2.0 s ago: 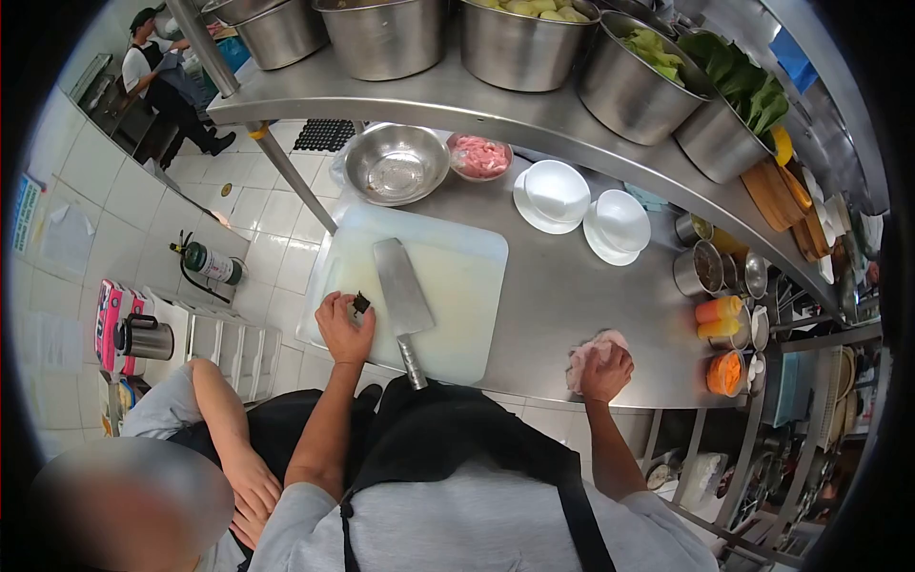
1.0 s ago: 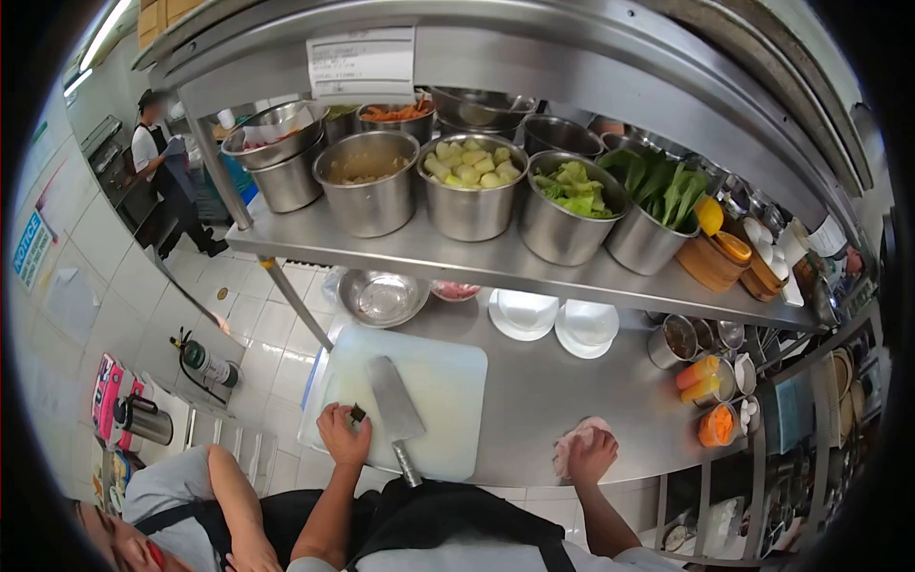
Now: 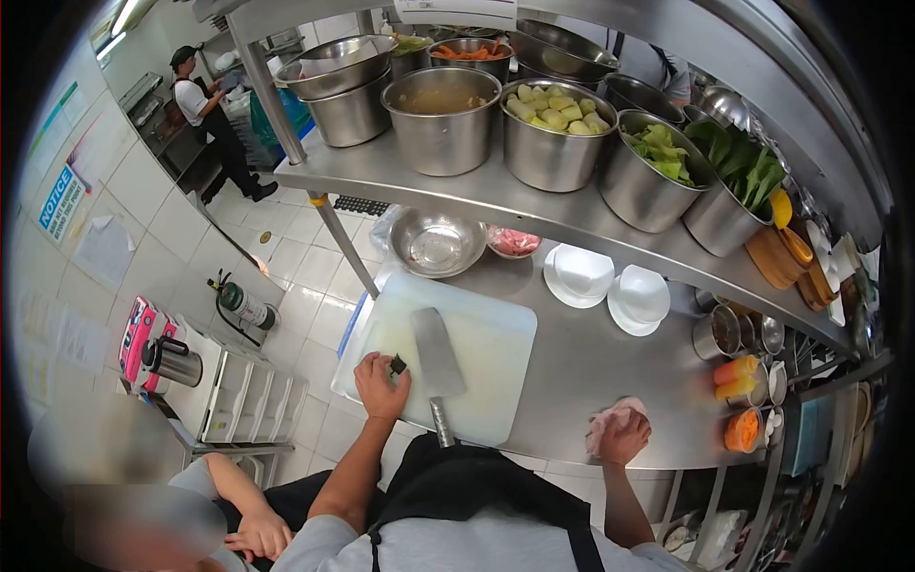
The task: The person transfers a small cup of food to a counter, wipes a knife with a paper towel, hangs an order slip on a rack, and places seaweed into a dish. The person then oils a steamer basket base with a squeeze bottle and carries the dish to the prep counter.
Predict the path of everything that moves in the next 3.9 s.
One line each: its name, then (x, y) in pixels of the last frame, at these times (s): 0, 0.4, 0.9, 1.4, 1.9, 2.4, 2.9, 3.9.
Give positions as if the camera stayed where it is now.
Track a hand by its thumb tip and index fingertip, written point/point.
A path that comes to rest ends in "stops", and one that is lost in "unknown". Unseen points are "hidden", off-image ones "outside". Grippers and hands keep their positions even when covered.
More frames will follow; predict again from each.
dark seaweed pieces: (397, 365) (397, 365) (394, 363) (395, 361) (398, 362) (392, 257) (389, 254) (410, 297)
left hand: (404, 373)/(389, 361) (404, 374)/(389, 360) (403, 373)/(386, 360) (403, 371)/(387, 356) (404, 371)/(390, 354) (398, 270)/(381, 246) (396, 267)/(379, 243) (418, 310)/(400, 286)

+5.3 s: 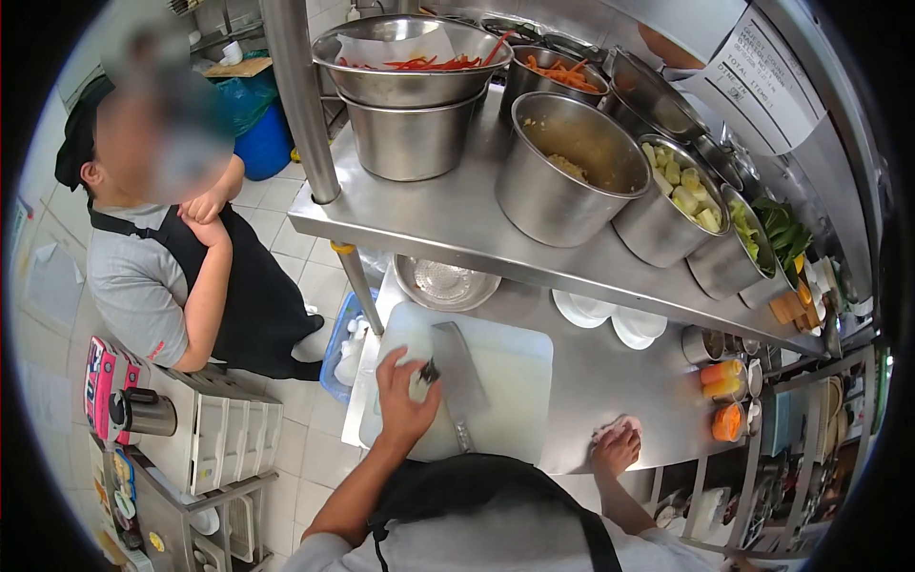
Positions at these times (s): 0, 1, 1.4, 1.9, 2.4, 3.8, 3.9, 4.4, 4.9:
dark seaweed pieces: (429, 373) (425, 404) stops
left hand: (436, 385)/(421, 365) (427, 418)/(416, 393) (430, 418)/(418, 396) (431, 418)/(417, 396) (408, 503)/(393, 492) (209, 557)/(208, 557) (203, 554)/(204, 555) (207, 542)/(207, 543) outside
right hand: (616, 431)/(632, 422) (614, 432)/(630, 423) (612, 433)/(630, 423) (619, 429)/(632, 423) (607, 432)/(609, 427) (426, 545)/(435, 544) (432, 557)/(441, 558) outside (422, 497)/(435, 487)

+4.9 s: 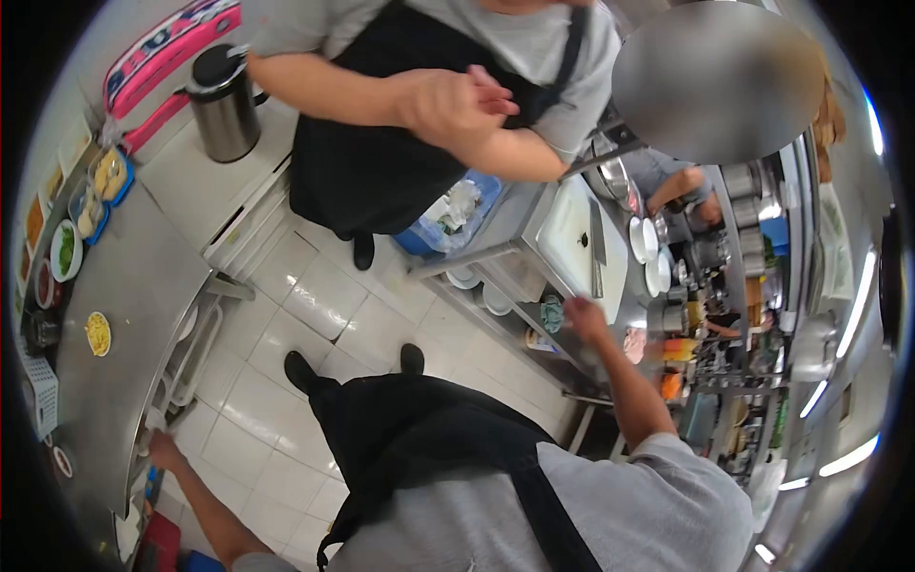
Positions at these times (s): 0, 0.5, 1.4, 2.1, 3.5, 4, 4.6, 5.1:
dark seaweed pieces: (583, 240) (586, 237) (562, 339) (488, 391) (271, 348) (125, 292) stops
small white dish: (156, 423) (390, 442) (549, 340) (510, 394) (272, 351) (125, 293) stops
left hand: (161, 434)/(158, 437) (356, 450)/(352, 450) (507, 344)/(498, 345) (463, 401)/(456, 402) (247, 359)/(248, 363) (136, 311)/(137, 311) (495, 357)/(488, 349) (426, 359)/(422, 350)
right hand: (565, 309)/(571, 306) (585, 246)/(589, 227) (554, 351)/(550, 322) (588, 245)/(585, 240) (505, 338)/(504, 328) (504, 380)/(502, 380) (516, 409)/(513, 410) (531, 425)/(527, 428)

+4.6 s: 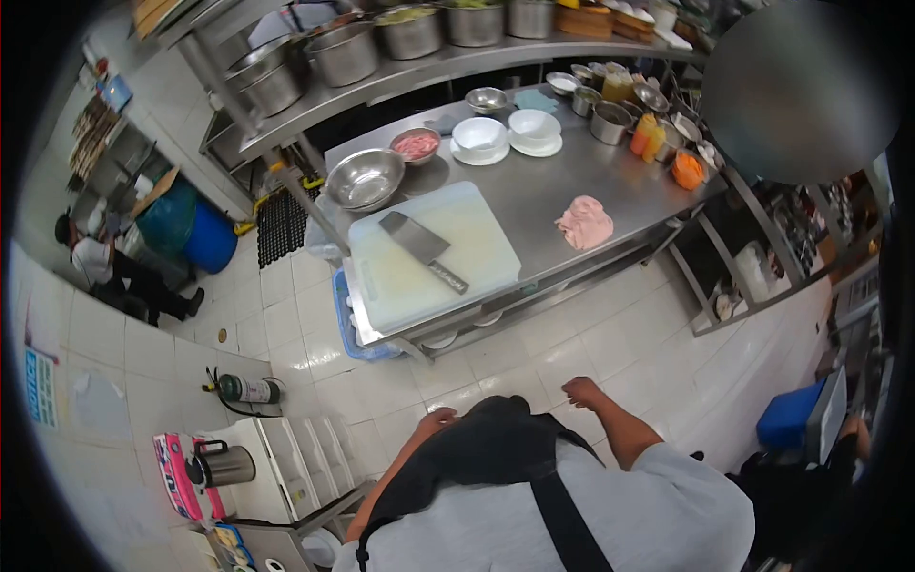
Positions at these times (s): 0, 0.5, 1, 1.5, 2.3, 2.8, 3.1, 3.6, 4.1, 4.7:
pink cloth: (585, 223) (585, 223) (585, 223) (583, 217) (634, 191) (636, 187) (636, 191) stops
left hand: (454, 421)/(452, 415) (437, 453)/(435, 445) (447, 322)/(453, 326) (320, 6)/(320, 1) outside (671, 3)/outside outside unknown
right hand: (559, 394)/(562, 393) (595, 381)/(596, 385) (582, 233)/(586, 220) (577, 230)/(585, 224) (631, 197)/(638, 188) (636, 193)/(643, 184) (634, 194)/(642, 186) (630, 196)/(639, 187) (628, 200)/(636, 190) (623, 199)/(630, 185)

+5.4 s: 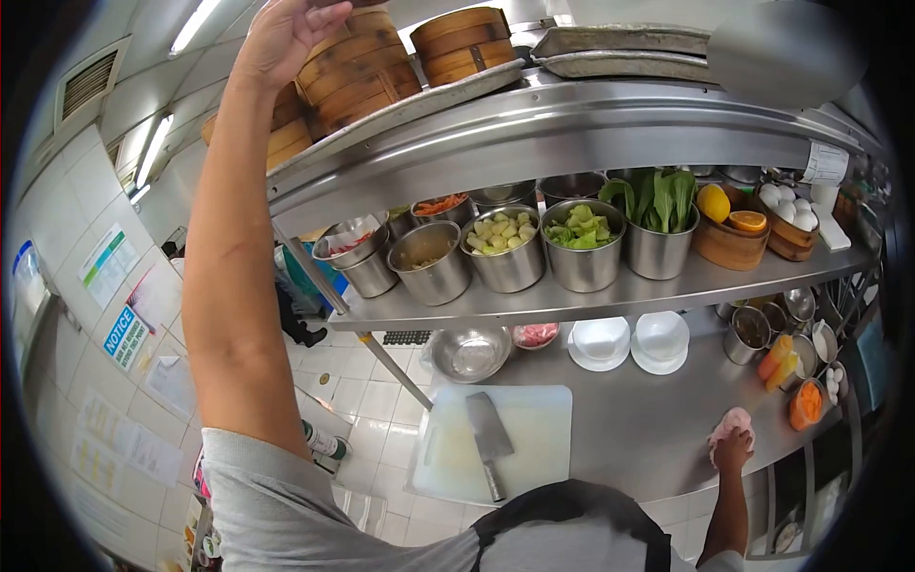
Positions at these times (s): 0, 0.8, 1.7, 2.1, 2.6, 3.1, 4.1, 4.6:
pink cloth: (731, 433) (593, 453) (761, 438) stops
bamboo steamer basket: (347, 4) (575, 412) (641, 458) (634, 459) (648, 454) (658, 440) stops
perforated metal steamer disc: hidden hidden hidden (879, 224) (871, 216) (874, 220) (745, 434) (674, 446)
left hand: outside (544, 431)/(548, 414) (648, 484)/(636, 458) (644, 490)/(634, 471) (656, 485)/(649, 464) (667, 472)/(661, 451) (743, 434)/(737, 420) (668, 436)/(666, 436)
right hand: (720, 445)/(737, 430) (592, 476)/(593, 467) unknown

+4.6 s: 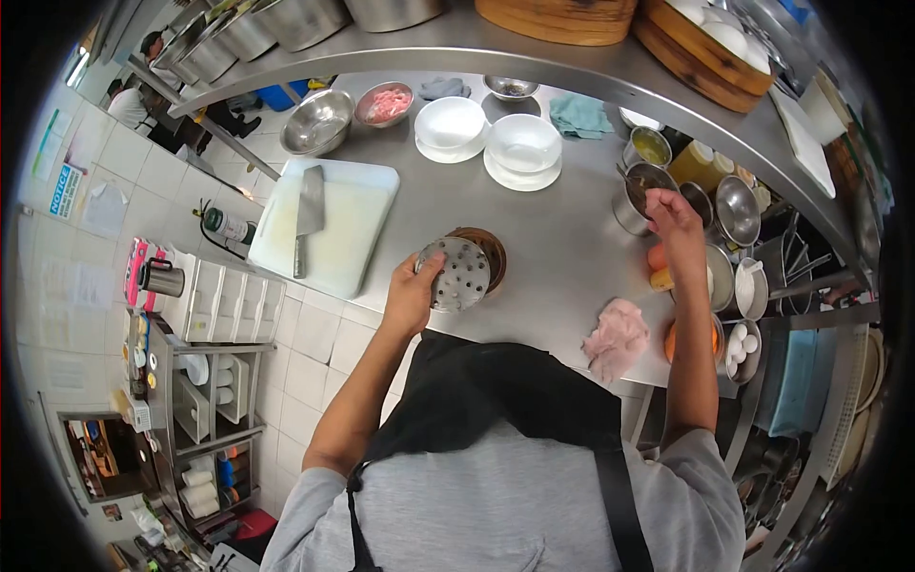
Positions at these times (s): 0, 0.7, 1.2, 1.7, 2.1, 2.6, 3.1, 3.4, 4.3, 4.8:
perforated metal steamer disc: (453, 273) (472, 260) (467, 261) stops
oil squeeze bottle: (691, 163) (687, 172) (684, 178) (649, 208) (565, 298) (528, 293) (517, 283) (520, 314) (648, 275) (692, 165)
left hand: (439, 254)/(447, 256) (489, 297)/(475, 263) (482, 300)/(474, 267) (479, 304)/(475, 269) (471, 312)/(473, 273) (432, 335)/(420, 307) (409, 356)/(402, 339) (457, 327)/(449, 295) (458, 304)/(462, 278) (367, 422)/(357, 412)
right hand: (653, 200)/(648, 195) (714, 158)/(722, 145) (699, 160)/(708, 146) (671, 218)/(694, 188) (552, 304)/(588, 273) (506, 301)/(522, 261) (499, 301)/(519, 268) (504, 324)/(520, 283) (635, 294)/(678, 257) (687, 161)/(704, 153)

